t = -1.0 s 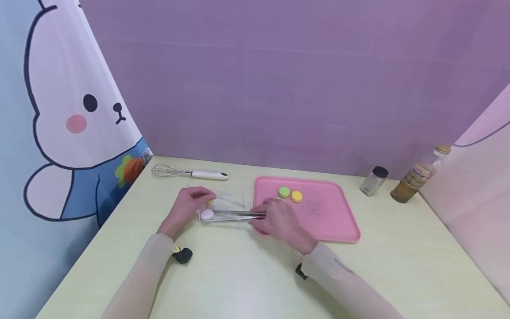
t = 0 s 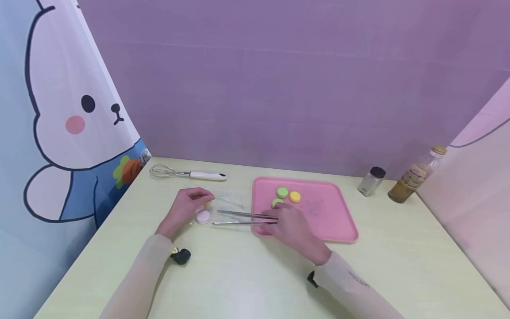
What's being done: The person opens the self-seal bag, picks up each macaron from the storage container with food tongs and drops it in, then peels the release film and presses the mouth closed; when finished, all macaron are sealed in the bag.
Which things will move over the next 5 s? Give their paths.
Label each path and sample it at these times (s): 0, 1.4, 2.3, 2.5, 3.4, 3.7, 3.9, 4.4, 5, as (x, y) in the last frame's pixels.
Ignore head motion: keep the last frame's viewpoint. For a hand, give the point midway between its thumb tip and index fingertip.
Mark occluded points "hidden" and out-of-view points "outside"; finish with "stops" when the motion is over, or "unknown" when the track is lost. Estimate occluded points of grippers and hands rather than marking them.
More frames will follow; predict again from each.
metal food tongs: (247, 218) (316, 218) (308, 215) (308, 215) (270, 219) (259, 214) (252, 213) (241, 210) (239, 210)
green macaron: (277, 203) (277, 203) (278, 204) (278, 204) (239, 212) (230, 209) (224, 208) (212, 205) (211, 205)
right hand: (256, 223) (327, 227) (316, 223) (317, 223) (282, 225) (269, 221) (262, 219) (252, 215) (248, 216)

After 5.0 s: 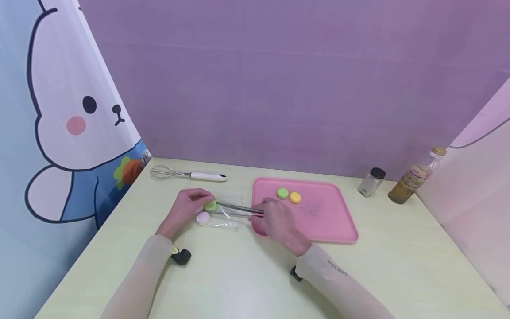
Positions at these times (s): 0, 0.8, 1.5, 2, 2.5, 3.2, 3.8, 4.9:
metal food tongs: (238, 210) (252, 214) (309, 219) (331, 216) (325, 212) (323, 210) (314, 214) (264, 220)
yellow macaron: (295, 198) (295, 198) (295, 198) (295, 198) (295, 198) (295, 198) (282, 201) (234, 213)
right hand: (248, 216) (264, 221) (320, 227) (344, 225) (336, 221) (334, 219) (325, 223) (275, 230)

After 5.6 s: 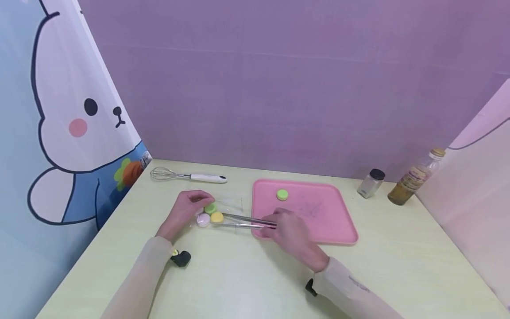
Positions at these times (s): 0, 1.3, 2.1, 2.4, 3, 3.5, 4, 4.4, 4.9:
metal food tongs: (247, 222) (256, 222) (319, 220) (321, 218) (311, 210) (307, 206) (306, 208) (291, 213) (265, 216)
green macaron: (282, 194) (282, 194) (282, 194) (282, 194) (282, 194) (282, 194) (279, 196) (262, 202) (235, 210)
right hand: (256, 231) (266, 230) (330, 228) (333, 226) (323, 218) (316, 213) (317, 215) (302, 223) (276, 225)

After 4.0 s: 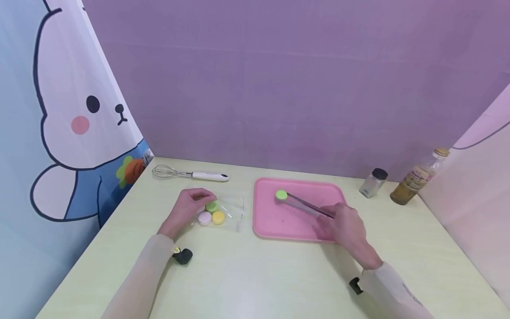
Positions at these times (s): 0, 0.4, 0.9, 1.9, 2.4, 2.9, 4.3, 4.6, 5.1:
metal food tongs: (308, 207) (293, 212) (267, 215) (263, 219) (252, 209) (251, 209) (318, 229) (347, 233) (391, 230)
green macaron: (281, 195) (264, 201) (237, 208) (233, 211) (226, 203) stops
right hand: (319, 214) (304, 222) (278, 224) (272, 227) (262, 216) (259, 215) (329, 237) (359, 242) (401, 241)

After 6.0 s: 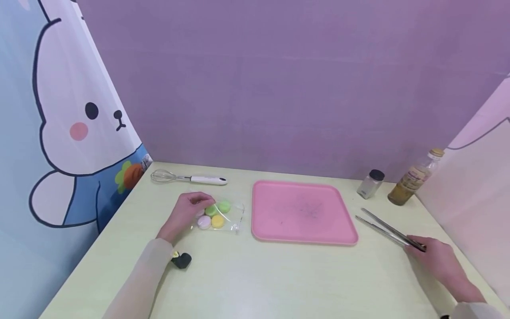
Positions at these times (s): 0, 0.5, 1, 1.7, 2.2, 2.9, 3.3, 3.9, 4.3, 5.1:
metal food tongs: (391, 231) (395, 233) (404, 240) stops
clear self-seal bag: (220, 216) (220, 216) (221, 217) (221, 217) (221, 217) (222, 216) (222, 215) (227, 217) (242, 227) (273, 228)
lilac macaron: (204, 222) (204, 222) (204, 222) (204, 222) (204, 222) (204, 222) (205, 222) (222, 232) (247, 243) (276, 248)
green macaron: (211, 210) (211, 210) (211, 210) (211, 210) (211, 210) (211, 210) (211, 210) (222, 218) (236, 230) (268, 239)
yellow macaron: (217, 222) (217, 222) (217, 222) (217, 222) (217, 222) (217, 222) (218, 221) (232, 223) (248, 231) (283, 233)
green macaron: (224, 206) (224, 206) (224, 206) (224, 206) (224, 206) (224, 206) (224, 205) (226, 207) (230, 218) (255, 235)
yellow macaron: hidden hidden hidden hidden hidden (207, 203) (206, 203) (215, 212) (227, 228) (258, 246)
lilac macaron: hidden hidden hidden hidden hidden hidden (200, 210) (211, 226) (235, 240) (264, 251)
left hand: (212, 201) (212, 201) (214, 204) (225, 195) (234, 196) (237, 200) (236, 199) (230, 191) (227, 197) (241, 208)
right hand: (406, 243) (407, 240) (366, 233) (268, 254) (229, 246) (221, 231) (222, 233) (236, 237) (262, 240) (310, 223)

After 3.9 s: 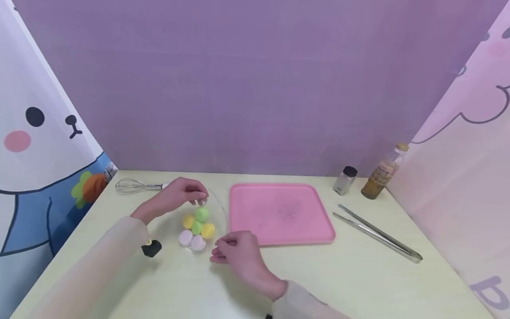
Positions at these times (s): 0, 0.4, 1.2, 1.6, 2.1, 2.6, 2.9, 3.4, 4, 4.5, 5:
clear self-seal bag: (202, 226) (219, 236) (251, 236) (259, 243) (263, 247) (266, 247) (267, 246) (267, 248) (262, 250) stops
lilac macaron: (198, 243) (225, 253) (255, 256) (273, 258) (278, 266) (280, 266) (280, 268) (282, 270) hidden hidden hidden
green macaron: (197, 228) (212, 239) (246, 248) (253, 259) (260, 264) (262, 265) stops
yellow macaron: (208, 231) (225, 239) (261, 239) (263, 251) (271, 257) (273, 257) (274, 259) stops
green macaron: (202, 214) (206, 228) (232, 245) (242, 258) (249, 262) (250, 263) (252, 263) (252, 268) stops
yellow macaron: (189, 222) (202, 239) (234, 258) (243, 270) (250, 276) (251, 276) (252, 276) (251, 280) stops
lilac macaron: (186, 237) (211, 251) (242, 261) (260, 266) (266, 274) stops
left hand: (205, 198) (201, 205) (216, 217) (225, 226) (229, 231) (239, 228) (242, 235) (244, 236) stops
right hand: (213, 246) (241, 248) (288, 227) (291, 226) (295, 227) (297, 230) (299, 231) (300, 224) (254, 214) (244, 218) (241, 225)

